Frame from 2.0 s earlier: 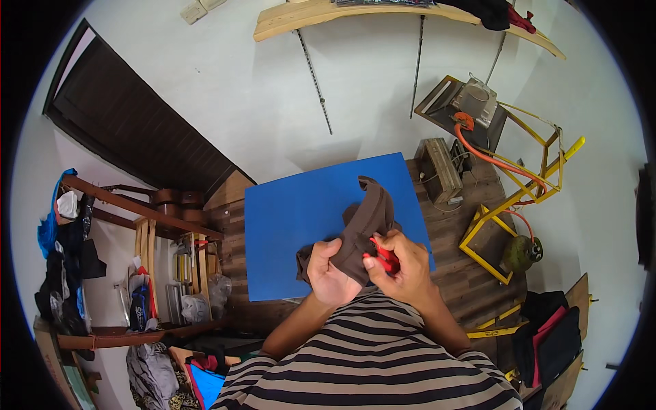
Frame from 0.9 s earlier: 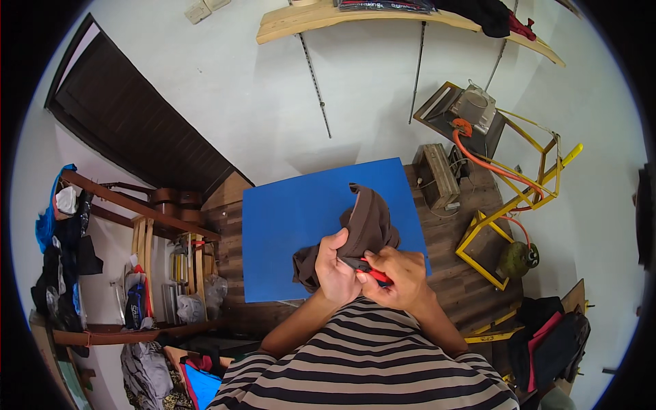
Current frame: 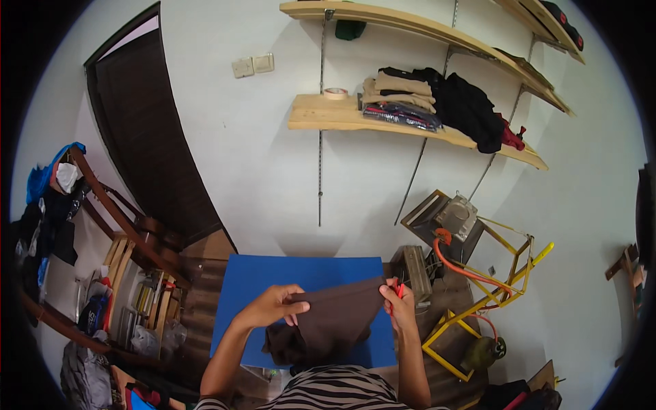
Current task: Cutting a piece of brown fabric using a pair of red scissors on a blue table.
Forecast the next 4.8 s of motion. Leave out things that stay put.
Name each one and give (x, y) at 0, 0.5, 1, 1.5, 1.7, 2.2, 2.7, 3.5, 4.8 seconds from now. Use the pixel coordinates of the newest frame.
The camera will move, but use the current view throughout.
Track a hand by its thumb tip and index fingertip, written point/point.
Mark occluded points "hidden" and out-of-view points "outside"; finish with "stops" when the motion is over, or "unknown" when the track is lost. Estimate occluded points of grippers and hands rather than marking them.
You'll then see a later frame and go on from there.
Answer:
brown fabric garment: (330, 320) (339, 291) (316, 325) (333, 348) (340, 348) (320, 345) (320, 335) (342, 318) (350, 286)
red thread snips: (398, 291) (412, 268) (364, 333) (384, 330) (383, 331) (356, 332) (360, 325) (378, 312) (360, 319)
left hand: (308, 305)/(306, 306) (315, 204)/(311, 210) (322, 278)/(332, 265) (368, 304)/(370, 299) (377, 315)/(376, 306) (344, 292)/(343, 290) (356, 292)/(352, 274) (367, 256)/(357, 243) (361, 233)/(351, 222)
right hand: (383, 286)/(385, 286) (381, 263)/(389, 262) (347, 344)/(368, 315) (375, 335)/(389, 320) (374, 334)/(386, 319) (347, 335)/(358, 323) (350, 330)/(358, 313) (371, 316)/(380, 300) (353, 321)/(363, 306)

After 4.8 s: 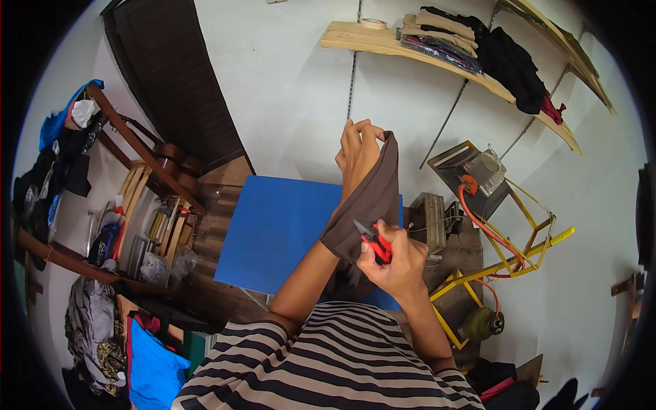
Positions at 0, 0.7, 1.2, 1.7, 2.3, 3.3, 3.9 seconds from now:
brown fabric garment: (369, 205) (389, 195) (382, 196) (382, 195) (340, 257) (399, 212) (388, 213)
red thread snips: (375, 241) (368, 242) (382, 243) (366, 238) (376, 265) (490, 150) (558, 152)
left hand: (388, 149)/(379, 136) (406, 148)/(401, 134) (401, 148)/(393, 141) (395, 148)/(387, 139) (407, 257)/(412, 249) (348, 212)/(349, 202) (272, 190)/(281, 171)
right hand: (367, 242)/(380, 226) (363, 245)/(376, 231) (364, 242)/(386, 225) (354, 235)/(369, 229) (365, 273)/(373, 254) (462, 143)/(467, 151) (542, 137)/(537, 134)

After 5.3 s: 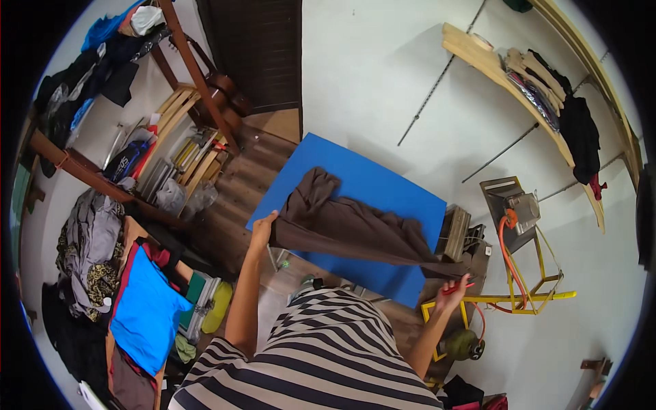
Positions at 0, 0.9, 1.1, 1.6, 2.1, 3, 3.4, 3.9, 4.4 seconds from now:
brown fabric garment: (348, 225) (351, 223) (358, 217) (393, 239) (427, 221) (397, 181) (349, 221) (351, 231) (354, 250)
red thread snips: (454, 289) (398, 257) (374, 250) (463, 274) (578, 302) (591, 198) (488, 206) (466, 221) (431, 218)
left hand: (274, 211)/(277, 215) (328, 232)/(332, 231) (348, 238)/(354, 231) (351, 242)/(353, 229) (343, 182)/(345, 173) (227, 149)/(204, 151) (221, 188)/(222, 180) (234, 191)/(237, 188) (295, 188)/(297, 180)
right hand: (470, 275)/(462, 277) (381, 248)/(387, 241) (356, 240)/(369, 229) (454, 253)/(459, 251) (580, 287)/(580, 278) (589, 186)/(581, 183) (482, 193)/(477, 194) (459, 213)/(451, 213) (416, 213)/(416, 210)

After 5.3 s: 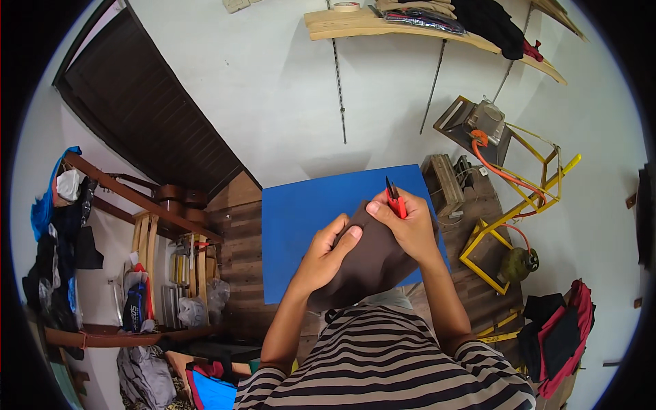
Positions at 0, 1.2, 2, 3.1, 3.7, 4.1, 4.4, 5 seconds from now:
brown fabric garment: (367, 258) (362, 227) (370, 262) (373, 259) (370, 262) (377, 261) (375, 269) (386, 269)
red thread snips: (396, 201) (386, 216) (394, 260) (378, 286) (371, 292) (373, 297) (408, 279) (441, 218)
left hand: (359, 230)/(357, 238) (344, 207)/(364, 211) (356, 240)/(377, 245) (350, 247)/(373, 251) (348, 241)/(371, 244) (353, 237)/(376, 239) (362, 238)/(381, 238) (368, 280)/(354, 279)
right hand: (370, 205)/(374, 209) (376, 220)/(390, 206) (382, 263)/(397, 250) (367, 290)/(381, 277) (360, 295)/(374, 280) (367, 298)/(377, 285) (393, 284)/(403, 264) (419, 219)/(425, 221)

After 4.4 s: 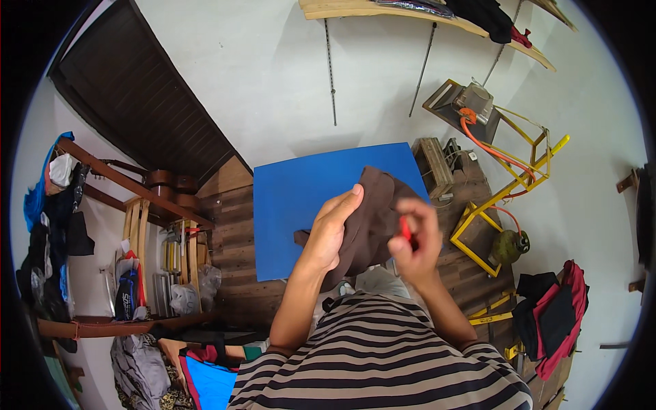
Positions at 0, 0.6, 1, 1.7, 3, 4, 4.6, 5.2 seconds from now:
brown fabric garment: (371, 220) (382, 224) (373, 217) (340, 233) (334, 199) (362, 212) (354, 226) (346, 245)
red thread snips: (405, 229) (433, 170) (407, 151) (364, 211) (344, 194) (403, 169) (388, 176) (374, 230)
left hand: (357, 187)/(376, 191) (363, 238)/(348, 239) (336, 250)/(348, 237) (304, 225)/(326, 209) (304, 199)/(323, 184) (339, 229)/(326, 232) (319, 249)/(339, 232) (316, 250)/(340, 228)
right hand: (390, 233)/(399, 215) (412, 171)/(418, 174) (391, 155)/(397, 158) (354, 216)/(369, 198) (334, 198)/(347, 183) (381, 169)/(391, 177) (371, 174)/(381, 180) (360, 234)/(374, 225)

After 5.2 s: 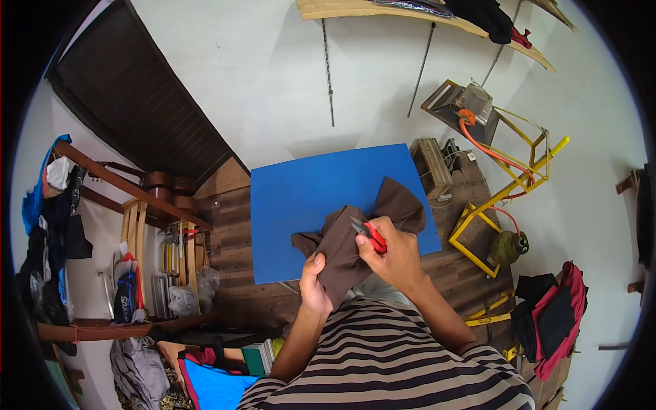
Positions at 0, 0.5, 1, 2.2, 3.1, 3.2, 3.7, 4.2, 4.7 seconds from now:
brown fabric garment: (343, 251) (342, 253) (340, 246) (340, 206) (355, 232) (358, 232) (341, 240) (340, 225) (332, 205)
red thread snips: (371, 236) (365, 244) (368, 229) (352, 202) (404, 199) (400, 194) (371, 185) (363, 204) (350, 196)
left hand: (313, 256)/(337, 233) (316, 257)/(339, 234) (307, 251)/(334, 229) (305, 210)/(335, 195) (331, 254)/(341, 248) (337, 263)/(341, 260) (309, 252)/(329, 225) (311, 230)/(334, 206) (314, 210)/(332, 191)
right hand: (357, 241)/(371, 231) (354, 247)/(366, 235) (354, 230)/(365, 223) (344, 205)/(356, 199) (387, 197)/(393, 201) (386, 197)/(391, 200) (362, 187)/(367, 187) (354, 208)/(366, 203) (343, 199)/(354, 195)

